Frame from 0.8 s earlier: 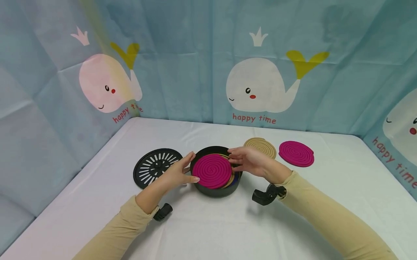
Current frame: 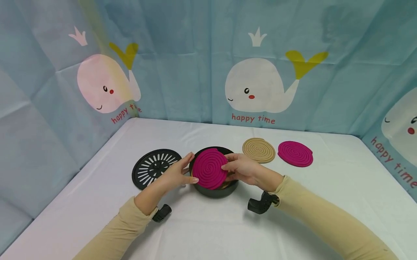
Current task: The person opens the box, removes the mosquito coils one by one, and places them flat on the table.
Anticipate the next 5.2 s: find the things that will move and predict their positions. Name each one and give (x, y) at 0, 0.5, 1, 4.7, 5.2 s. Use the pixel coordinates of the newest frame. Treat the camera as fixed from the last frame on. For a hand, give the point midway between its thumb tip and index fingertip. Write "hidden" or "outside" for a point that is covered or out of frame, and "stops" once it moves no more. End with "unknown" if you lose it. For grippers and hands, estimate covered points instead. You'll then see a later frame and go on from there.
magenta mosquito coil: (210, 168) (215, 167) (236, 163) hidden (337, 157)
right hand: (216, 165) (224, 162) (246, 159) unknown

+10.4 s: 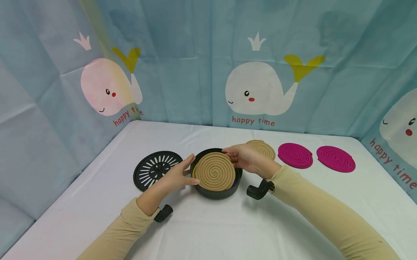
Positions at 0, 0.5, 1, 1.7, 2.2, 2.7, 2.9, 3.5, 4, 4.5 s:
tan mosquito coil: (214, 172) (215, 171) (219, 170) (246, 163) (263, 171) (268, 178) (267, 181) (266, 183) (267, 184) (267, 188)
right hand: (220, 152) (218, 165) (225, 165) (255, 154) (269, 158) (274, 166) (272, 169) (270, 172) (274, 172) (282, 171)

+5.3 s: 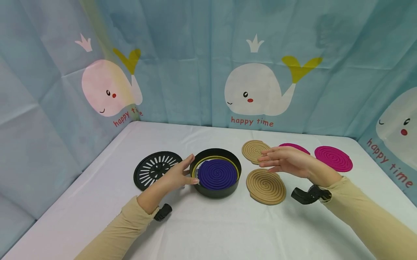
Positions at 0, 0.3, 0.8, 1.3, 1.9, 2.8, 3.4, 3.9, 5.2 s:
purple mosquito coil: (217, 174) (217, 174) (217, 174) (217, 174) (218, 174) (215, 173) (216, 170) (223, 166) (282, 164)
right hand: (261, 155) (245, 155) (220, 156) (213, 149) (211, 149) (209, 150) (213, 155) (225, 151) (290, 154)

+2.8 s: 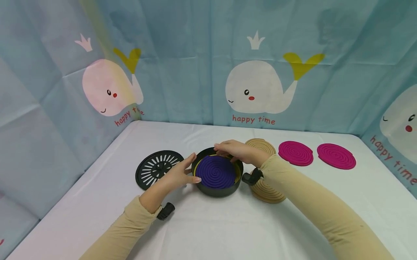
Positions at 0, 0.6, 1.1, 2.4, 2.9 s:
purple mosquito coil: (216, 171) (217, 169) (224, 164) (284, 162) (293, 168)
right hand: (211, 149) (214, 154) (227, 150) (292, 151) (301, 156)

